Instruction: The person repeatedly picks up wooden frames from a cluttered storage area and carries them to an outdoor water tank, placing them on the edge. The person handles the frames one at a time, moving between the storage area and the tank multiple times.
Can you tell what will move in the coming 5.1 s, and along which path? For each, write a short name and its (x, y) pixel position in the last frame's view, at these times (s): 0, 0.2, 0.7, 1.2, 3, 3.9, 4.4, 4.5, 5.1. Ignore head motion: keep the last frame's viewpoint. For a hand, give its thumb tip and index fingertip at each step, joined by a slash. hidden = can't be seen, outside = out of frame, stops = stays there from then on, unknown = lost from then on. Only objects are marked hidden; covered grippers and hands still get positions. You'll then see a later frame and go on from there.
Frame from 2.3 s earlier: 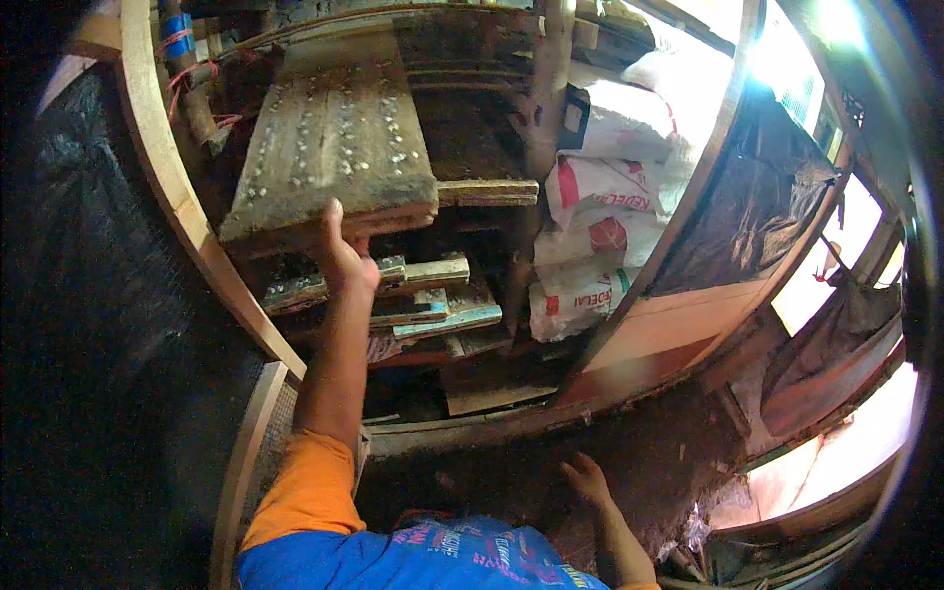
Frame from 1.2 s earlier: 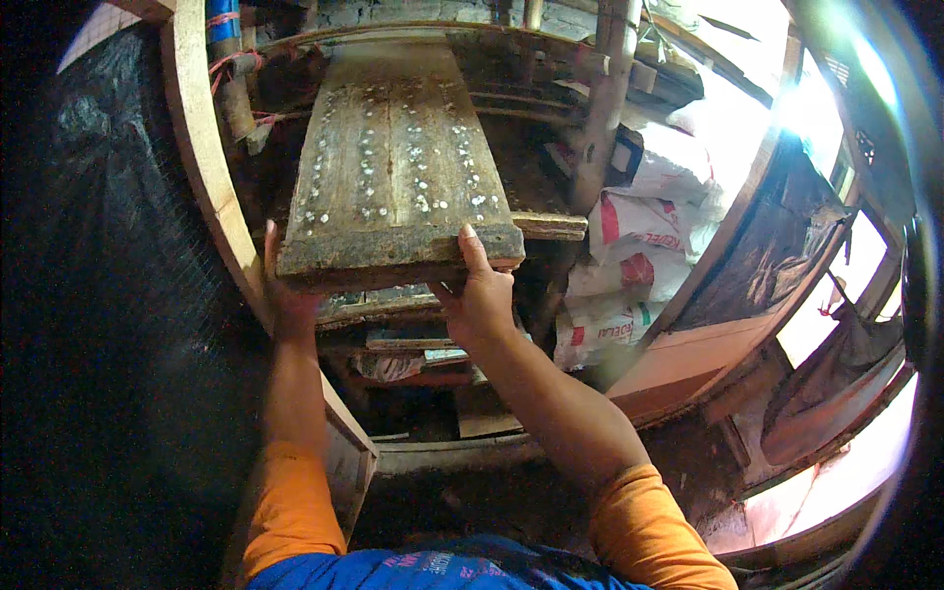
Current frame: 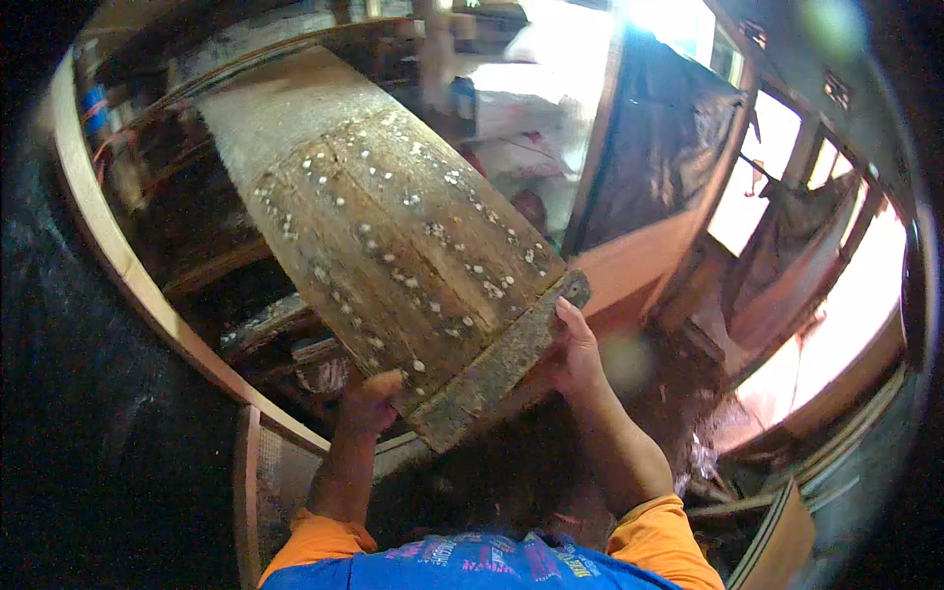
wide wooden board with thick dark end batten: (391, 236) (377, 210) (386, 201) (404, 317) hidden hidden hidden hidden hidden
brown wooden board with four rows of white spots: (554, 203) (554, 203) (554, 203) (554, 203) (554, 203) (260, 76) (268, 97) (271, 100) (283, 116)
left hand: (393, 379)/(399, 348) (389, 392)/(400, 356) (295, 286)/(330, 288) (299, 266)/(309, 261) (207, 147)/(212, 158) (234, 95)/(237, 98) (241, 133)/(244, 133) (246, 142)/(249, 141) (253, 151)/(266, 152)
right hand: (564, 301)/(548, 294) (562, 313)/(553, 303) (338, 167)/(405, 158) (427, 310)/(465, 318) (531, 382)/(565, 391) (453, 321)/(461, 313) (326, 158)/(334, 168) (311, 135)/(312, 146) (310, 142)/(315, 141)

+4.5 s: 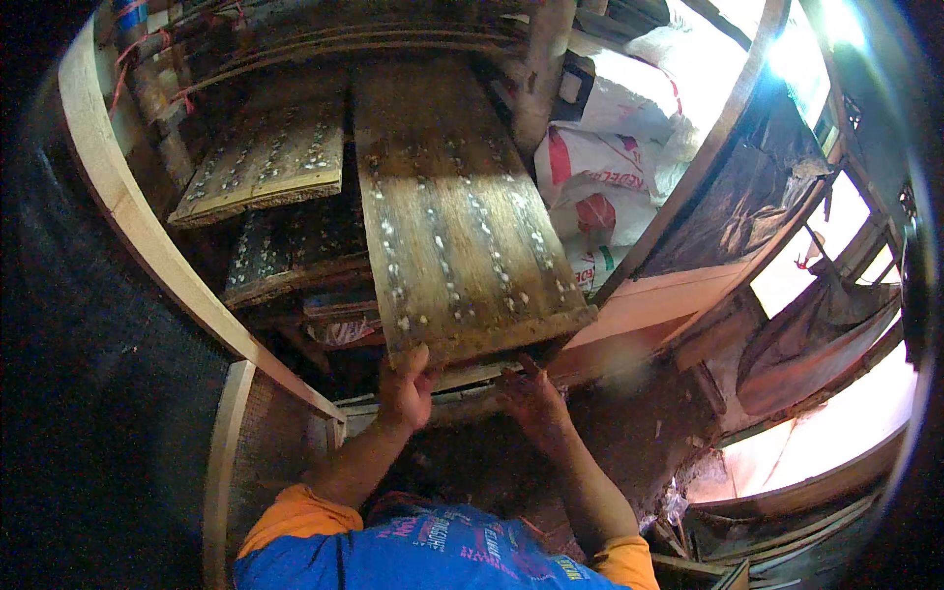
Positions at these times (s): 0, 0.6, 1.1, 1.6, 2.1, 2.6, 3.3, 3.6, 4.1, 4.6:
brown wooden board with four rows of white spots: (457, 221) (465, 246) (501, 238) (570, 266) (596, 472) (562, 549) (557, 566) (414, 86) stops
spotted wooden board with yellowish end batten: (268, 150) (268, 150) (268, 150) (268, 150) (268, 150) (268, 150) (268, 150) (268, 150) (268, 150) (311, 18)
left hand: (420, 349)/(418, 331) (420, 345)/(433, 333) (373, 262)/(403, 272) (414, 291)/(422, 311) (357, 314)/(363, 314) (328, 315)/(331, 314) (342, 315)/(345, 314) (362, 219)/(363, 220) (277, 57)/(281, 79) (302, 45)/(303, 48)
right hand: (543, 375)/(520, 362) (535, 380)/(537, 371) (531, 382)/(553, 370) (538, 393)/(596, 389) (589, 509)/(614, 517) (589, 572)/(609, 577) (598, 588)/outside (564, 515)/(603, 522) (591, 455)/(587, 459) (543, 426)/(547, 419)

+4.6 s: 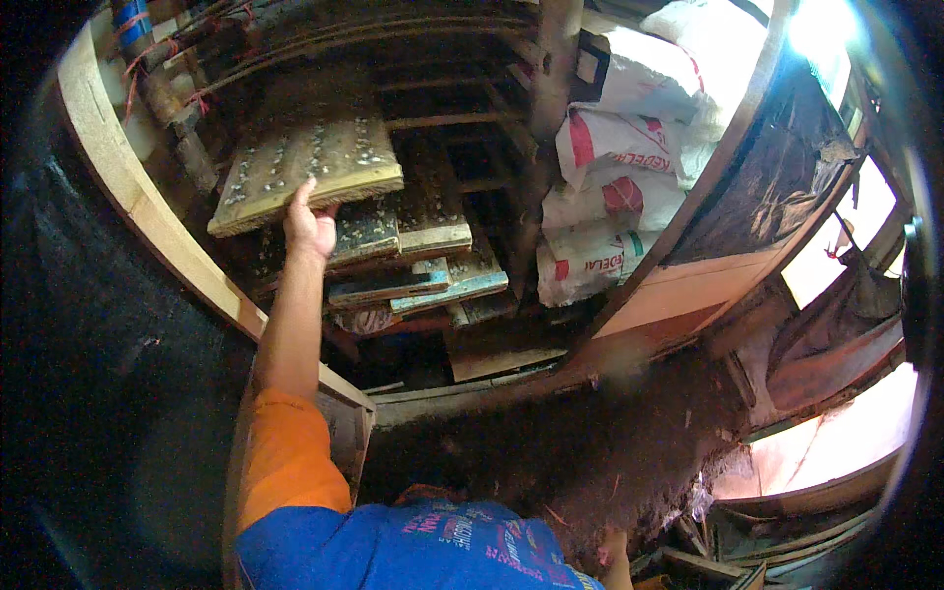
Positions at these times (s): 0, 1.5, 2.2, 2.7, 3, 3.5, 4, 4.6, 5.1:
spotted wooden board with yellowish end batten: (310, 147) (467, 262) (521, 315) (551, 452) (569, 475) (587, 495) (586, 505) (598, 504) (596, 504)
left hand: (307, 179)/(308, 176) (359, 297)/(404, 298) (401, 321)/(411, 322) (333, 304)/(335, 304) (335, 300)/(337, 301) (338, 297)/(338, 298) (347, 299)/(347, 301) (351, 301)/(349, 304) (341, 305)/(342, 306)
right hand: (598, 537)/(601, 529) (603, 393)/(608, 385) (516, 372)/(551, 379) (573, 467)/(593, 484) (599, 481)/(615, 498) (608, 525)/(637, 535) (589, 540)/(620, 546) (598, 536)/(634, 536) (593, 541)/(630, 542)

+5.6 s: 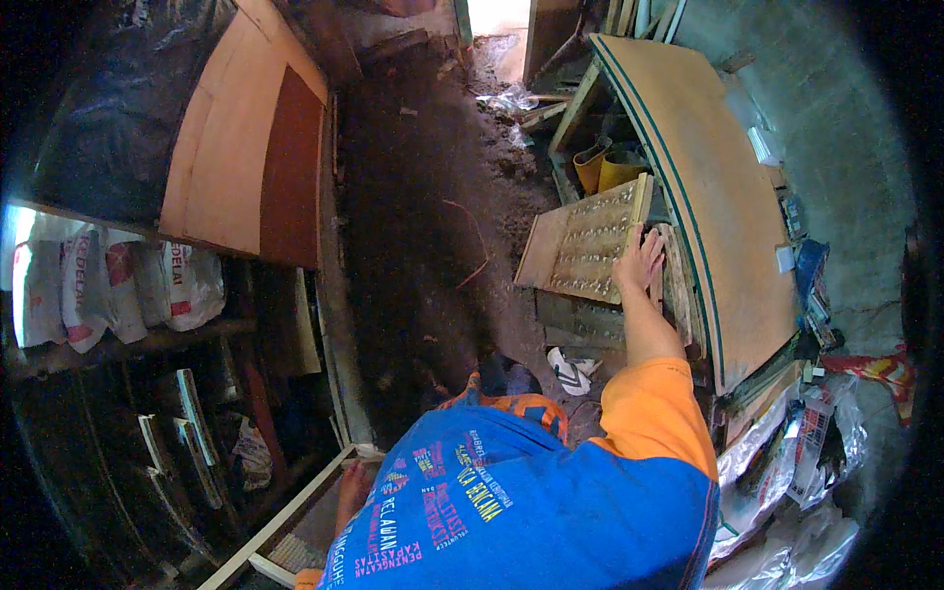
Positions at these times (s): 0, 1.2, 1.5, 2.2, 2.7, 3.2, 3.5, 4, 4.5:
spotted wooden board with yellowish end batten: (586, 243) (571, 235) (541, 252) (212, 383) stops
dark cracked wooden board with white spots: hidden hidden hidden (162, 512) (155, 507) (141, 480) (140, 479) (150, 461) (145, 465)
left hand: (361, 465)/(364, 460) (367, 469)/(368, 463) (380, 465)/(379, 461) (205, 529)/(218, 513) (186, 533)/(191, 527) (173, 474)/(178, 466) (199, 470)/(199, 462) (190, 514)/(183, 498) (226, 493)/(221, 474)
right hand: (624, 261)/(644, 224) (625, 255)/(623, 230) (624, 260)/(624, 229) (516, 218)/(521, 202) (383, 278)/(368, 259) (157, 428)/(167, 421) (145, 449)/(148, 437) (166, 390)/(166, 370) (209, 323)/(209, 308)

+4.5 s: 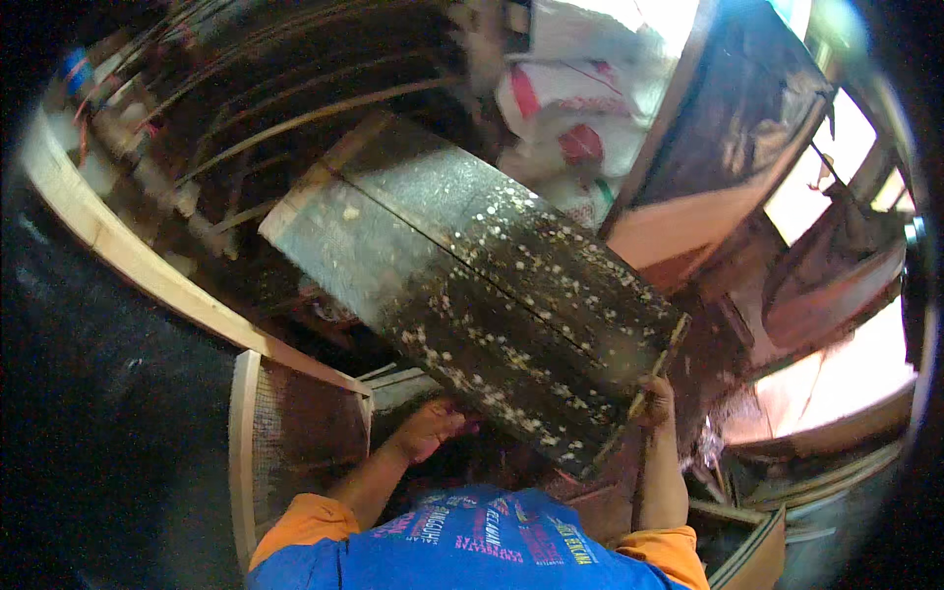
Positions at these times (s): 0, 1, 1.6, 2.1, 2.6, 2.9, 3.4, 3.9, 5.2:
dark cracked wooden board with white spots: (472, 288) (513, 350) (528, 417) (527, 418) (521, 376) stops
split wooden board with pale end batten: (267, 118) (267, 118) (267, 118) (267, 118) (267, 118) (267, 118) (275, 103) (283, 102) (316, 148)
left hand: (460, 418)/(474, 399) (353, 300)/(358, 297) (347, 299)/(351, 297) (344, 311)/(346, 309) (310, 253)/(313, 257) (244, 168)/(253, 184) (238, 138)/(244, 148) (255, 140)/(255, 152) (271, 165)/(283, 164)
right hand: (644, 380)/(643, 362) (517, 390)/(543, 390) (545, 462)/(574, 468) (549, 472)/(584, 479) (550, 396)/(580, 388) (543, 344)/(569, 332) (454, 229)/(464, 222) (320, 120)/(327, 134) (389, 171)/(390, 176)

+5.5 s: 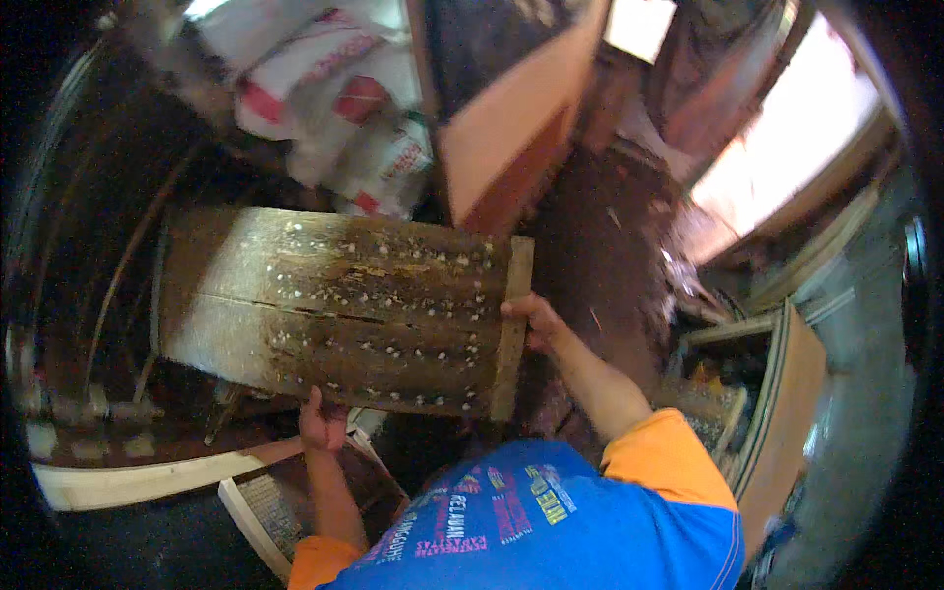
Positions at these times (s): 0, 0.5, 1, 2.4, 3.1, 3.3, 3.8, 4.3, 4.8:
split wooden board with pale end batten: (347, 310) (495, 359) (581, 412) (626, 413) hidden hidden hidden hidden hidden
spotted wooden board with blue end batten: (237, 348) (237, 348) (237, 348) (237, 348) (121, 341) (124, 320) (135, 297) (156, 294) (160, 307)
left hand: (312, 389)/(325, 371) (427, 431)/(440, 425) (359, 445)/(363, 443) (264, 410)/(266, 409) (179, 390)/(192, 406) (191, 369)/(200, 378) (206, 363)/(216, 371) (209, 388)/(225, 387) (196, 357)/(212, 346)
right hand: (509, 306)/(501, 300) (624, 397)/(648, 347) (597, 419)/(626, 409) (649, 397)/(667, 395) (461, 319)/(461, 302) (346, 321)/(352, 307) (221, 287)/(234, 309) (233, 298)/(237, 305) (279, 313)/(285, 320)

